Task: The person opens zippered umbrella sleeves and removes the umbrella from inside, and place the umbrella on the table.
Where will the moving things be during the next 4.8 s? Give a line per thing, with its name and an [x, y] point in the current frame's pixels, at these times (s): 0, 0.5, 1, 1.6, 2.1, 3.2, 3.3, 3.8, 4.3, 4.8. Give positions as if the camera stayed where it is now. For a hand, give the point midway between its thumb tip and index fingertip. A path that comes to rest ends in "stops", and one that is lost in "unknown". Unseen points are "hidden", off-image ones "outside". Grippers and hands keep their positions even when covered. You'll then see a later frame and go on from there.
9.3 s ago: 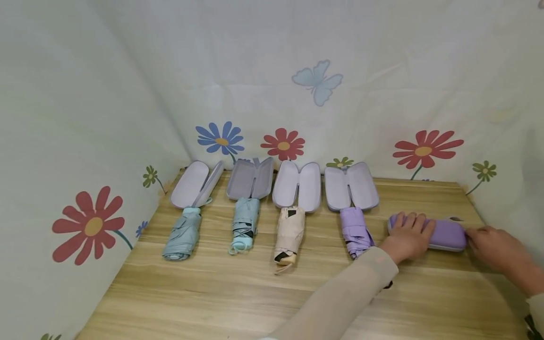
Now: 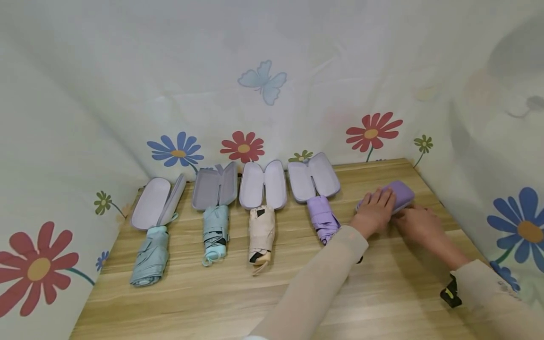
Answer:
purple zippered umbrella case: [386, 200] [385, 200] [385, 200] [379, 202] [377, 202] [376, 192] [375, 192] [375, 193] [370, 188] [368, 187]
blue folded umbrella with black trim: hidden hidden hidden hidden hidden [384, 201] [384, 201] [381, 196] [381, 188] [381, 186]
left hand: [384, 205] [388, 206] [388, 204] [386, 205] [397, 206] [384, 192] [381, 191] [364, 202] [359, 203] [367, 202]
right hand: [388, 217] [403, 194] [402, 191] [401, 189] [398, 188] [402, 180] [401, 181] [386, 184] [379, 183] [375, 177]

